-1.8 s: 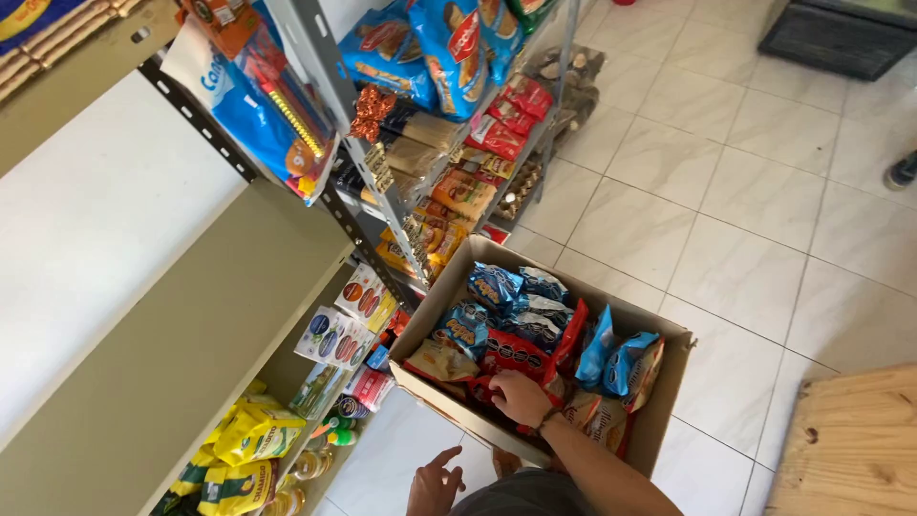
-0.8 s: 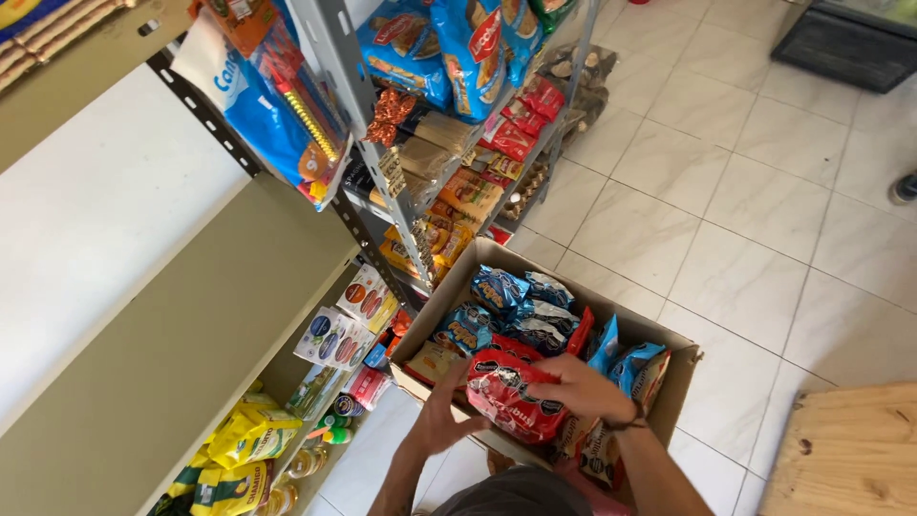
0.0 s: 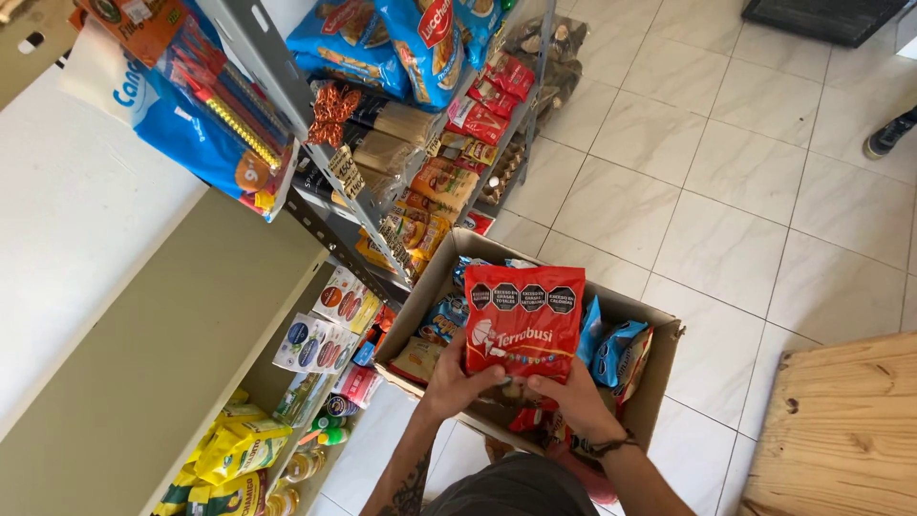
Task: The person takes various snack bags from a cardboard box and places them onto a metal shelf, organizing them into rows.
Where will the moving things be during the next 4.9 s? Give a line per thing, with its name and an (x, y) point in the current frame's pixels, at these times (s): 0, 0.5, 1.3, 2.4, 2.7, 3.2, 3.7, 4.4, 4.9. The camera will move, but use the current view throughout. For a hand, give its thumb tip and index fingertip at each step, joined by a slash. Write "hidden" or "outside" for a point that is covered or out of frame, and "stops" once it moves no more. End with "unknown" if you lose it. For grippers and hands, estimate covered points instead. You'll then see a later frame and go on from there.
red Terrabusi cookie bag: (521, 330) (514, 340) (371, 398) outside outside outside outside outside outside
left hand: (498, 367)/(488, 328) (510, 391)/(499, 351) (344, 459)/(340, 408) outside outside outside outside outside outside
right hand: (527, 379)/(528, 352) (546, 365)/(536, 354) (414, 416)/(410, 387) outside outside outside outside outside outside

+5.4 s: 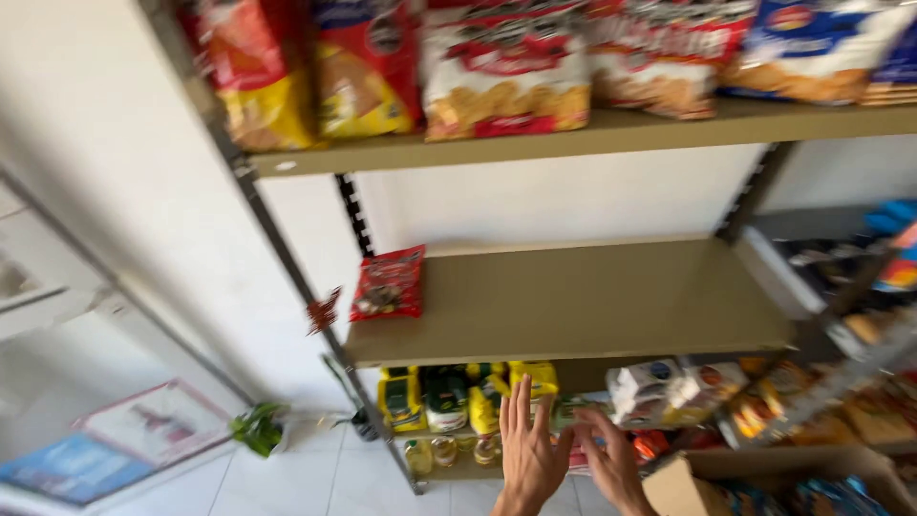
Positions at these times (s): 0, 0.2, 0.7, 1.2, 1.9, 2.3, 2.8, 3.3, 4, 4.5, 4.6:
left hand: (574, 424)/(548, 390) (643, 470)/(639, 434) outside outside outside outside outside outside outside outside/(800, 476) outside/(770, 454)
right hand: (576, 422)/(571, 412) (637, 462)/(624, 447) outside outside outside outside outside outside outside outside outside

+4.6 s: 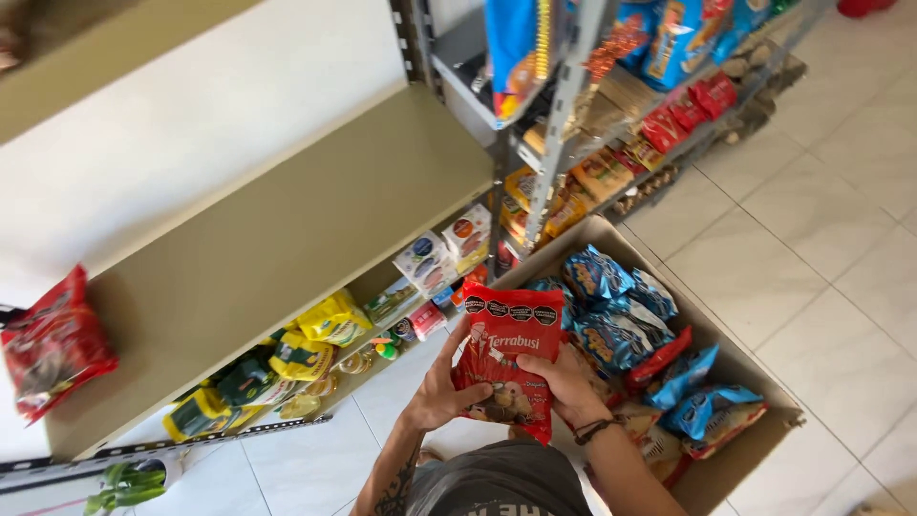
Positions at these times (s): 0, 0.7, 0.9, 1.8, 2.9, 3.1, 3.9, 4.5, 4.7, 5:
red Terrabusi cookie bag: (509, 355) (324, 397) (276, 410) (67, 334) (34, 338) (31, 328) stops
left hand: (490, 385)/(470, 319) (279, 475)/(238, 399) (228, 506)/(176, 430) outside/(115, 496) unknown
right hand: (515, 363)/(518, 340) (322, 403)/(326, 371) (275, 417)/(278, 383) (14, 367)/(21, 341) outside (5, 406)/outside (142, 398)/(111, 355) (385, 369)/(384, 322) (452, 392)/(452, 355) (530, 413)/(535, 374)

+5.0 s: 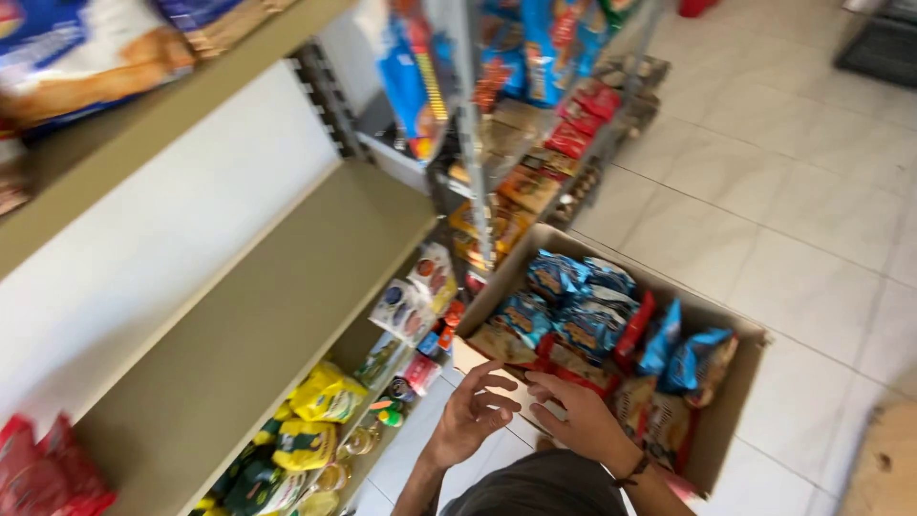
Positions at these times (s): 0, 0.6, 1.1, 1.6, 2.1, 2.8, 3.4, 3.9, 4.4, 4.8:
red Terrabusi cookie bag: (635, 328) (635, 328) (637, 319) (649, 323) (671, 321) (656, 333) (594, 319) (609, 327) (548, 340) (352, 401)
left hand: (511, 411)/(505, 365) (604, 390)/(602, 359) (606, 380)/(597, 355) (611, 370)/(601, 348) (621, 348)/(597, 307) (633, 374)/(633, 329) (575, 343)/(568, 310) (524, 358)/(514, 315) (439, 413)/(433, 379) (355, 474)/(342, 427)
right hand: (532, 408)/(527, 374) (619, 361)/(618, 357) (611, 335)/(626, 347) (646, 335)/(657, 350) (704, 331)/(695, 337) (719, 300)/(719, 315) (606, 368)/(600, 329) (604, 376)/(619, 325) (552, 393)/(567, 339) (386, 437)/(381, 389)

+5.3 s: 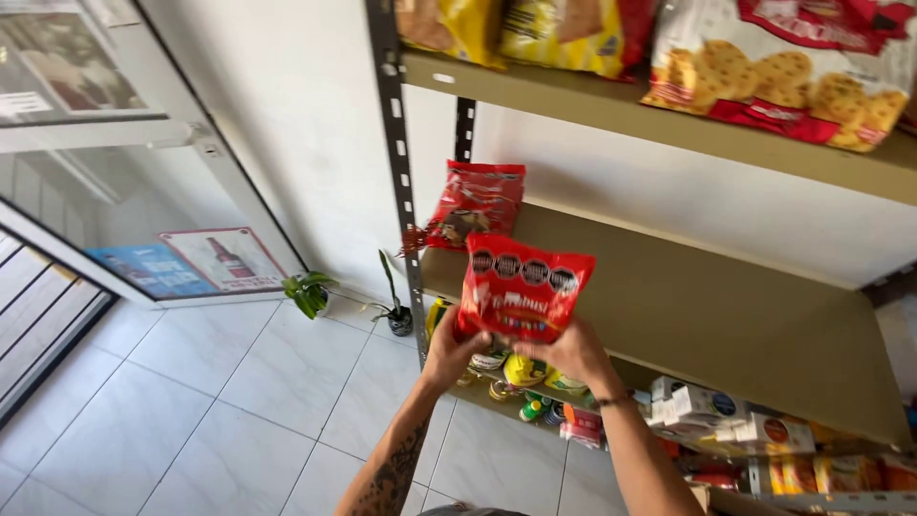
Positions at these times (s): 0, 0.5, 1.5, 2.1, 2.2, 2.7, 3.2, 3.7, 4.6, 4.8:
red Terrabusi cookie bag: (520, 294) (480, 237) (477, 227) (472, 226) (467, 210) stops
left hand: (502, 340)/(488, 315) (487, 300)/(441, 263) (492, 301)/(457, 261) (497, 311)/(473, 269) (500, 319)/(477, 278) (566, 416)/(546, 367) outside/(709, 485) outside outside outside
right hand: (505, 352)/(524, 319) (464, 281)/(495, 257) (505, 234)/(511, 232) (522, 249)/(520, 255) (528, 261)/(525, 266) (588, 403)/(574, 404) outside outside outside outside

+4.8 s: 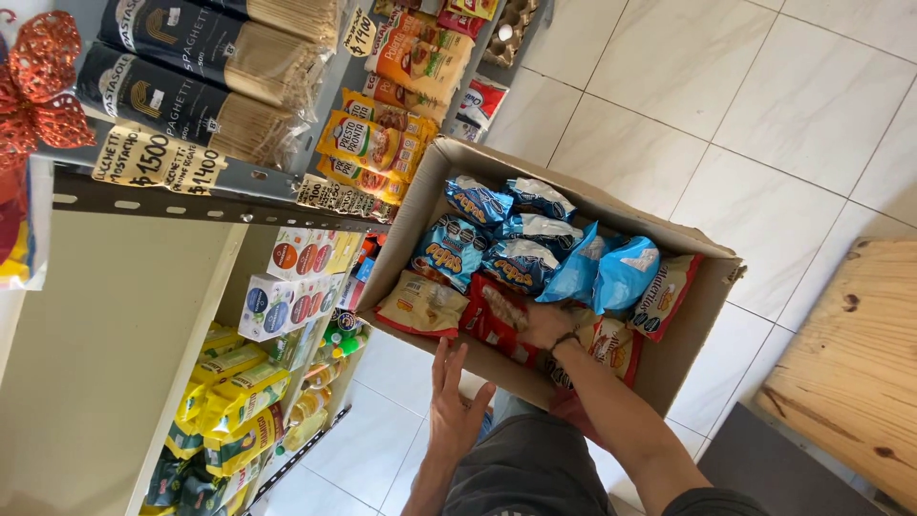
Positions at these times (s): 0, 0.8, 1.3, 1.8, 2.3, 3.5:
red Terrabusi cookie bag: (500, 318) (451, 356) (238, 469) outside outside outside
left hand: (492, 382)/(466, 345) (406, 360)/(451, 348) (247, 505)/(253, 446) outside outside outside
right hand: (512, 340)/(528, 318) (441, 431)/(425, 424) outside outside outside outside

